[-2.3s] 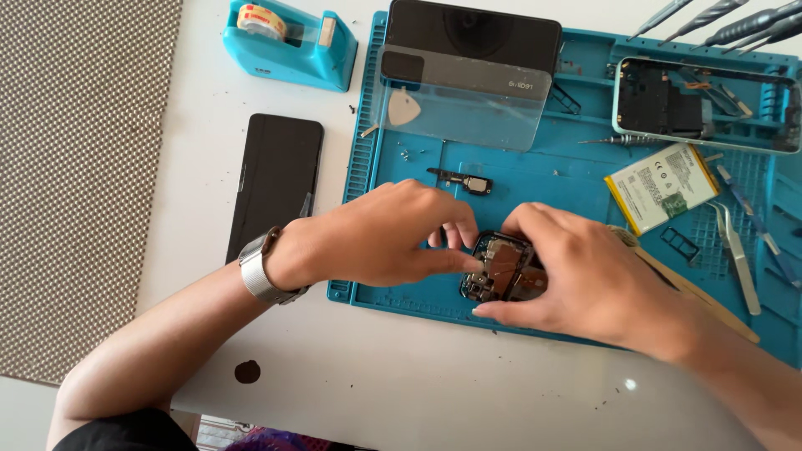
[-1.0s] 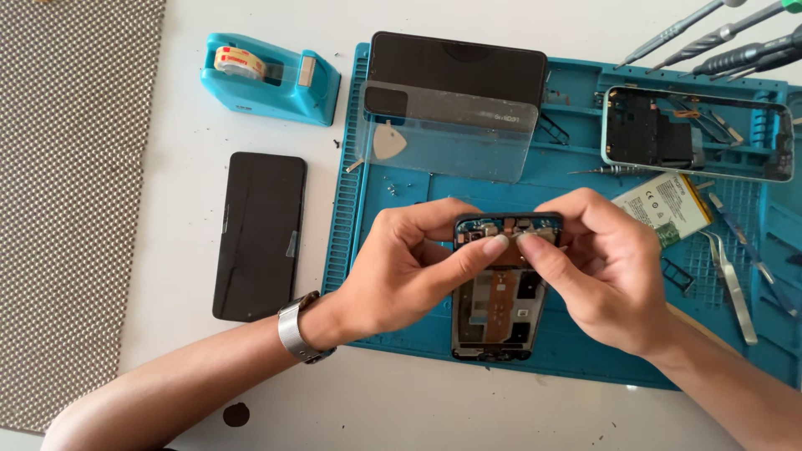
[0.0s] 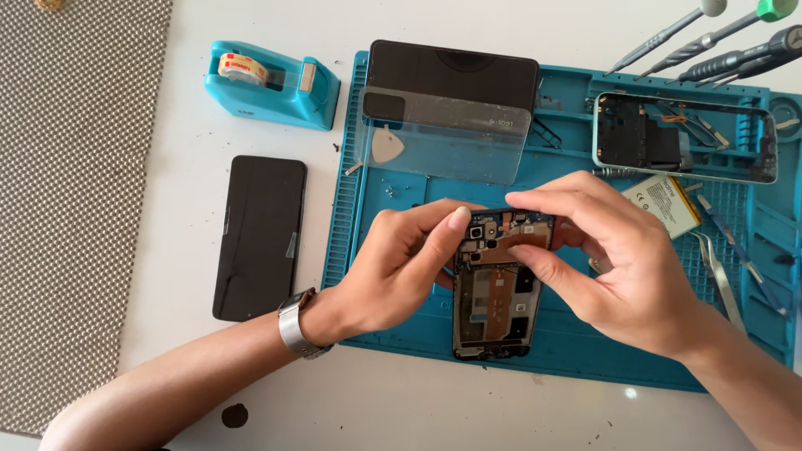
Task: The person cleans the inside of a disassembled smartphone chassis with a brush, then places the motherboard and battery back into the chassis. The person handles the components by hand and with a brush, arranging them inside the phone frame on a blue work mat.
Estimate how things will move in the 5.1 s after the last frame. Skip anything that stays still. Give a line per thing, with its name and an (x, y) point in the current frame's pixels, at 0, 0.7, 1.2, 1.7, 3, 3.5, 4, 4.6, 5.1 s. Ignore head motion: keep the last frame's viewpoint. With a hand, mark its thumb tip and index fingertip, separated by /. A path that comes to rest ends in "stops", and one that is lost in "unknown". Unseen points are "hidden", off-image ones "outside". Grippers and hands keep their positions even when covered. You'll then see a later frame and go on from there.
smartphone chassis with orange flex cable: (499, 293) (497, 290) (498, 289) (497, 288) (494, 282) stops
blue motherboard with copper shield: (504, 239) (503, 230) (503, 231) (504, 229) (494, 218) (493, 219) (491, 218) (488, 215) (486, 209)
left hand: (468, 223)/(491, 227) (486, 273)/(495, 211) (480, 269)/(490, 214) (484, 259)/(487, 220) (486, 262)/(484, 183) (486, 262)/(484, 184) (484, 260)/(482, 183) (478, 256)/(475, 183) (474, 250)/(474, 176)
right hand: (522, 261)/(511, 202) (517, 263)/(512, 194) (522, 268)/(518, 213) (529, 269)/(519, 205) (532, 267)/(574, 190) (528, 253)/(566, 192) (536, 240)/(567, 191) (543, 239)/(546, 224) (530, 252)/(534, 222)

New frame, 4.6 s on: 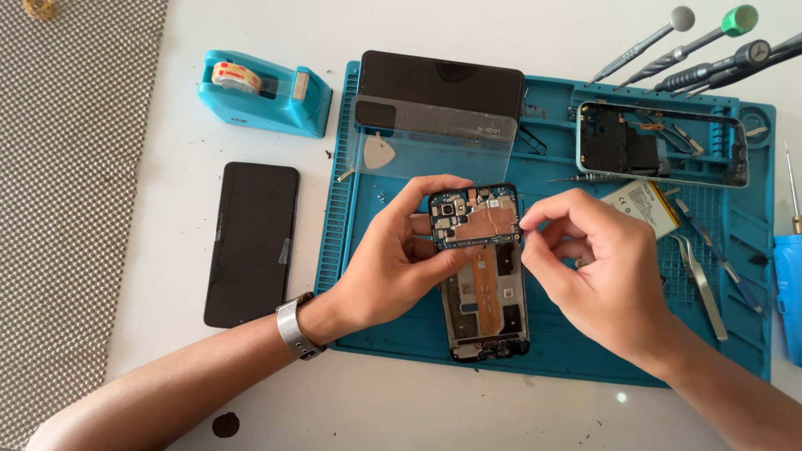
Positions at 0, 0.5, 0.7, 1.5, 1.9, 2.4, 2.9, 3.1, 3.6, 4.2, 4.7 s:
smartphone chassis with orange flex cable: (482, 279) (482, 275) (482, 276) (483, 279) (479, 284) (476, 292) (478, 294) (483, 293) (478, 297) (474, 301) (468, 304)
blue motherboard with copper shield: (475, 218) (474, 212) (475, 213) (478, 215) (478, 221) (477, 232) (479, 232) (485, 230) (484, 233) (484, 242) (481, 247)
left hand: (467, 257)/(463, 188) (464, 250)/(461, 181) (466, 251)/(462, 182) (472, 254)/(469, 186) (466, 241)/(470, 191) (462, 235)/(470, 224) (470, 251)/(475, 224) (471, 263)/(474, 195) (476, 270)/(479, 198) (476, 279)/(484, 211) (478, 277)/(487, 218)
right hand: (527, 239)/(530, 225) (516, 251)/(519, 223) (515, 243)/(517, 220) (509, 241)/(510, 206) (509, 244)/(500, 227) (506, 248)/(498, 245) (509, 238)/(507, 254) (512, 231)/(511, 247) (502, 265)/(502, 208) (507, 279)/(509, 221) (503, 285)/(504, 241)

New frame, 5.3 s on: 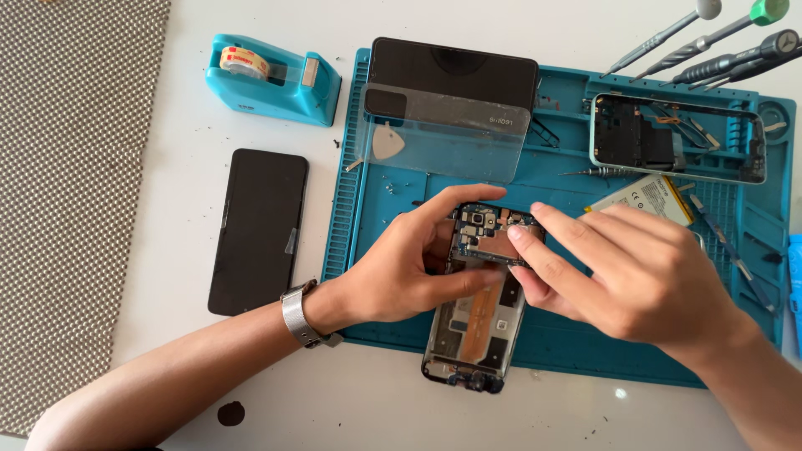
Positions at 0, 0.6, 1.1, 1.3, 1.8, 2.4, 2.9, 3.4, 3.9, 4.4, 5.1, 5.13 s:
smartphone chassis with orange flex cable: (480, 299) (480, 295) (481, 289) (479, 285) (487, 284) (490, 275) (494, 280) (484, 282) (490, 276) (494, 277) (495, 260) (495, 260)
blue motherboard with copper shield: (496, 234) (494, 232) (492, 224) (491, 223) (493, 223) (486, 217) (492, 219) (491, 220) (490, 212) (496, 214) (516, 204) (516, 204)
left hand: (486, 284)/(496, 196) (484, 274)/(493, 198) (484, 264)/(490, 192) (482, 260)/(489, 191) (480, 259)/(488, 192) (478, 251)/(479, 190) (481, 249)/(485, 191) (479, 242)/(476, 239) (415, 176)/(482, 217) (468, 235)/(490, 189) (467, 243)/(487, 221) (466, 242)/(487, 220)
right hand: (524, 269)/(517, 230) (520, 268)/(512, 232) (515, 264)/(507, 225) (513, 259)/(519, 197) (514, 255)/(534, 258) (519, 256)/(520, 253) (521, 246)/(536, 264) (518, 248)/(538, 269) (518, 234)/(530, 254) (520, 235)/(512, 235) (534, 230)/(521, 212) (535, 230)/(522, 211)

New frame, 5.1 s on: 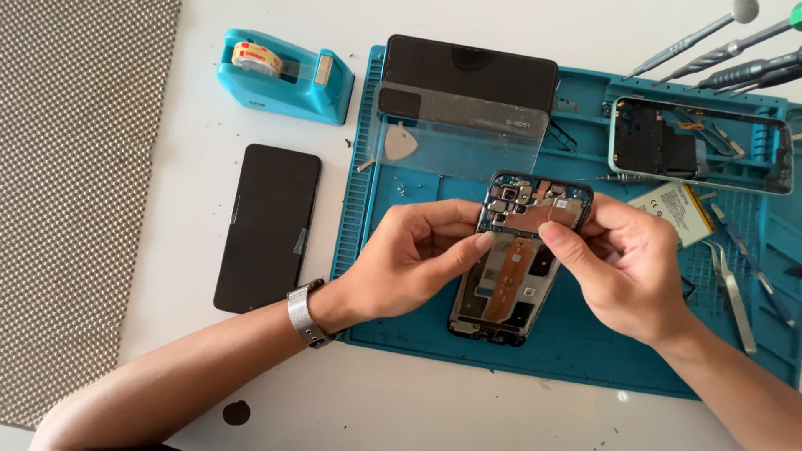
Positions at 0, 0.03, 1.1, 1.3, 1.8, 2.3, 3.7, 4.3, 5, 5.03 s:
smartphone chassis with orange flex cable: (510, 264) (510, 264) (511, 266) (511, 267) (509, 283) (511, 279) (507, 278) (514, 280) (521, 284) (521, 284)
blue motherboard with copper shield: (534, 208) (534, 208) (538, 210) (536, 211) (525, 222) (525, 220) (532, 228) stops
left hand: (482, 247)/(503, 224) (481, 246)/(503, 223) (479, 244)/(501, 227) (479, 242)/(498, 226) (494, 247)/(487, 259) (492, 250)/(497, 247) (497, 258)/(495, 254) (484, 241)/(499, 238) (479, 239)/(493, 231) (478, 239)/(492, 233)
right hand: (552, 235)/(538, 215) (552, 235)/(539, 214) (553, 237)/(545, 218) (552, 239)/(544, 218) (534, 253)/(523, 233) (535, 248)/(524, 230) (545, 254)/(542, 223) (550, 243)/(550, 204) (550, 244)/(549, 210) (551, 242)/(549, 211)

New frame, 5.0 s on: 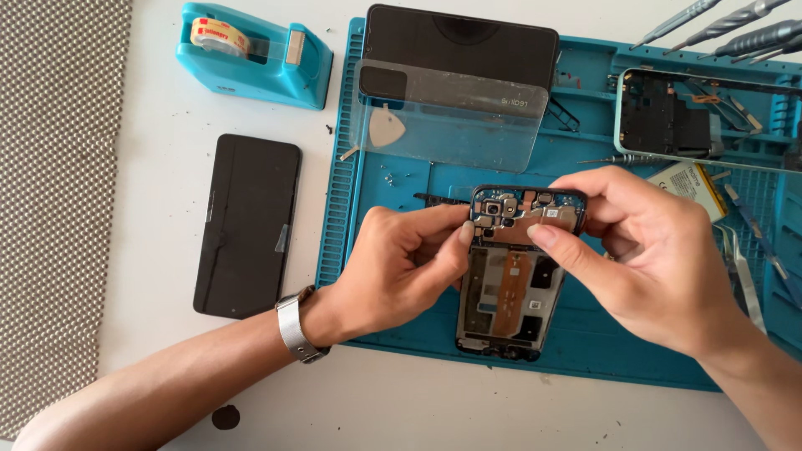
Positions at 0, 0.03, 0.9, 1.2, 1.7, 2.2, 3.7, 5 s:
smartphone chassis with orange flex cable: (513, 282) (513, 281) (510, 297) (529, 297) (509, 288) (500, 285) (502, 271) (504, 274)
blue motherboard with copper shield: (526, 219) (527, 218) (510, 218) (505, 221) (507, 211) (518, 219) (698, 131) (776, 194)
left hand: (467, 236)/(483, 225) (466, 236)/(481, 227) (468, 224)/(485, 174) (469, 217)/(494, 195) (466, 219)/(482, 171) (490, 265)/(500, 212) (479, 255)/(493, 211) (478, 259)/(496, 209)
right hand: (544, 238)/(542, 200) (544, 236)/(542, 202) (540, 209)/(504, 200) (537, 205)/(497, 204) (538, 200)/(504, 183) (509, 249)/(516, 195) (752, 108)/(711, 91) (731, 186)/(729, 183)

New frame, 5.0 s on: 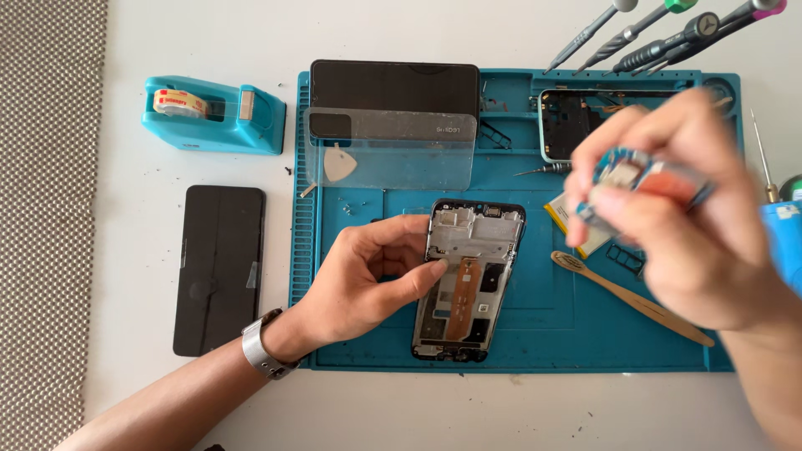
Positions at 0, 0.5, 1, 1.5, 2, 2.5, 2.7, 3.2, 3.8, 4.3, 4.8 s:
smartphone chassis with orange flex cable: (464, 284) (464, 284) (464, 303) (464, 286) (462, 287) (465, 289) (465, 289) (463, 286) (463, 286) (463, 278) (460, 262)
blue motherboard with copper shield: (652, 184) (560, 242) (481, 244) (467, 226) (465, 229) (470, 230) (469, 228) (472, 223) (470, 221) (461, 209) (455, 192)
left hand: (438, 274)/(451, 228) (440, 273)/(454, 235) (442, 282)/(457, 234) (440, 269)/(454, 223) (435, 269)/(450, 220) (435, 267)/(454, 217) (434, 266)/(455, 216) (436, 263)/(457, 216) (435, 266)/(453, 217) (425, 241)/(444, 216) (412, 225)/(435, 212)
right hand: (618, 182)/(617, 180) (531, 282)/(558, 228) (466, 279)/(482, 237) (465, 270)/(465, 216) (455, 272)/(461, 223) (455, 267)/(460, 222) (457, 266)/(464, 220) (461, 260)/(466, 214) (461, 261)/(463, 216) (462, 265)/(476, 222) (462, 266)/(473, 234)

